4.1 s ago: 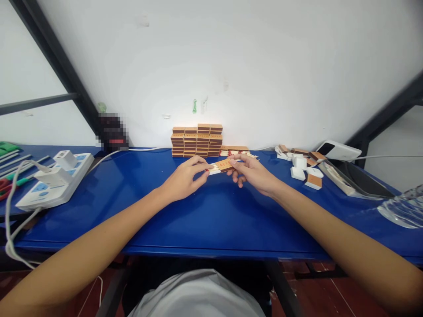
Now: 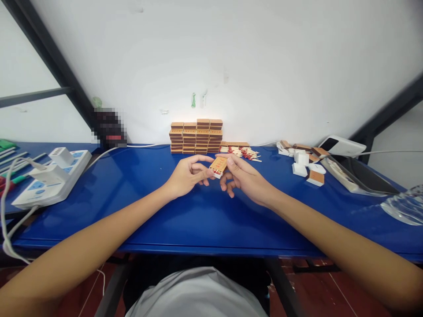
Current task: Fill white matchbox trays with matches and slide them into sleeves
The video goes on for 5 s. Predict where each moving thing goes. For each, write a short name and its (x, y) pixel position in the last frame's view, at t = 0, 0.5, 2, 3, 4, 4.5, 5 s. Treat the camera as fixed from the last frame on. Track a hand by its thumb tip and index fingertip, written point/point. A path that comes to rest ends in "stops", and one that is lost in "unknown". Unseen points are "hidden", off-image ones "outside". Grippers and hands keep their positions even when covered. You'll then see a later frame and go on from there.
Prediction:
orange matchbox sleeve: (219, 165) (218, 166) (216, 165) (194, 117) (189, 120) stops
white matchbox tray: (302, 158) (302, 158) (302, 158) (302, 158) (302, 158) (302, 158) (263, 169)
left hand: (218, 172)/(214, 162) (217, 175)/(215, 162) (217, 176)/(214, 162) (217, 185)/(220, 175) (213, 179)/(212, 182) stops
right hand: (223, 159)/(216, 159) (213, 181)/(210, 160) (216, 176)/(212, 162) (194, 121)/(194, 122) (265, 129)/(264, 134) (288, 147)/(297, 148) unknown

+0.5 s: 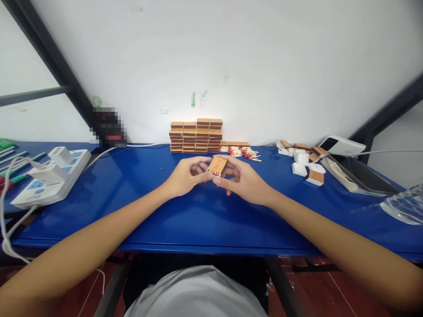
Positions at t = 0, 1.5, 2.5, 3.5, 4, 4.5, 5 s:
orange matchbox sleeve: (217, 166) (216, 165) (194, 117) (189, 120) stops
white matchbox tray: (302, 158) (302, 158) (302, 158) (302, 158) (302, 158) (263, 169) (218, 181)
left hand: (217, 175)/(215, 162) (217, 176)/(214, 162) (216, 185)/(220, 175) (213, 179)/(212, 182) (212, 181)/(211, 183) (211, 181)/(210, 183) (216, 188)/(213, 171)
right hand: (213, 181)/(210, 160) (216, 176)/(212, 162) (194, 121)/(194, 122) (265, 130)/(264, 134) (288, 147)/(297, 148) unknown

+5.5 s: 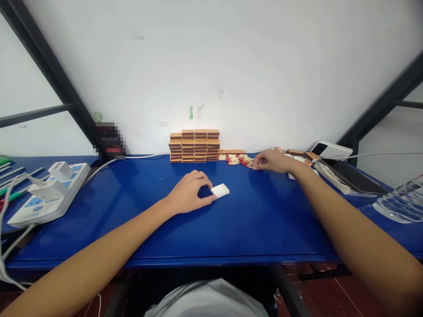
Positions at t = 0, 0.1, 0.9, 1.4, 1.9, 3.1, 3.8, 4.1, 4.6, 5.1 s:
red-tipped matches: hidden hidden (244, 170) (242, 172) (226, 179) hidden hidden hidden hidden hidden
right hand: (250, 170)/(256, 169) (250, 170)/(256, 169) (243, 171)/(246, 173) (243, 174)/(247, 175) (230, 183)/(231, 183) (250, 167)/(253, 167) (243, 167)/(248, 167) (246, 169)/(252, 168) stops

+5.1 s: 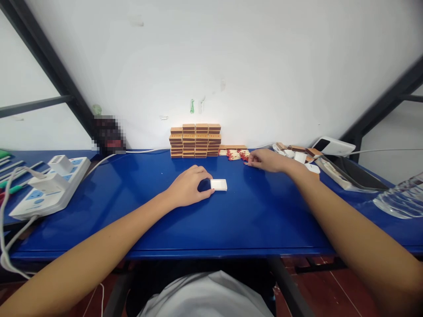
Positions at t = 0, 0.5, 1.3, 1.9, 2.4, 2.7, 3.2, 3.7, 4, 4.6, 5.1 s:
red-tipped matches: (247, 164) (246, 164) (220, 181) hidden hidden hidden hidden hidden hidden hidden hidden
red-tipped matches: hidden hidden hidden hidden hidden (234, 160) (235, 169) (235, 168) (236, 168) (217, 180) hidden
right hand: (247, 165)/(250, 166) (243, 163)/(249, 165) (222, 180)/(224, 181) (238, 160)/(238, 162) (233, 159)/(235, 160) (233, 159)/(235, 161) (233, 164)/(234, 166) (237, 168)/(236, 167) (238, 170)/(237, 169) (222, 177)/(222, 179) (237, 175)/(240, 173)

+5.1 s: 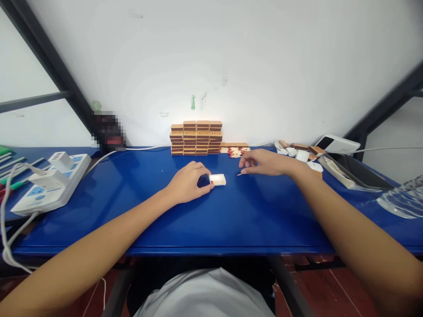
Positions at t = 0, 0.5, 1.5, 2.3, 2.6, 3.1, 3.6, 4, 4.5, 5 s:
single red-tipped match: (241, 173) (241, 158) hidden hidden hidden hidden hidden hidden hidden hidden
red-tipped matches: hidden hidden (235, 158) (231, 160) (219, 175) (217, 178) hidden hidden hidden hidden
right hand: (237, 173)/(241, 170) (242, 159)/(246, 161) (237, 158)/(240, 159) (234, 161)/(238, 163) (221, 172)/(224, 174) (221, 175)/(224, 175) (232, 160)/(233, 161) (235, 158)/(237, 159) (237, 157)/(239, 160) (233, 161)/(235, 163)

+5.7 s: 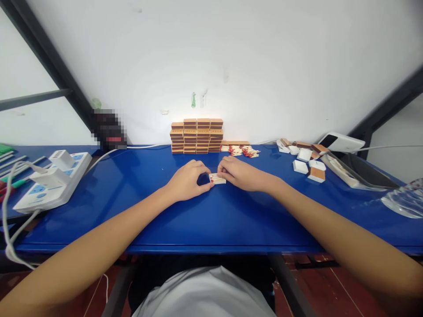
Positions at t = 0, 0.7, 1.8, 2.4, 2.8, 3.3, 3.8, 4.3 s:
right hand: (219, 173)/(221, 177) (221, 175)/(224, 177) (240, 154)/(240, 156) (241, 154)/(239, 155) (240, 154)/(239, 156) (238, 155)/(238, 157) stops

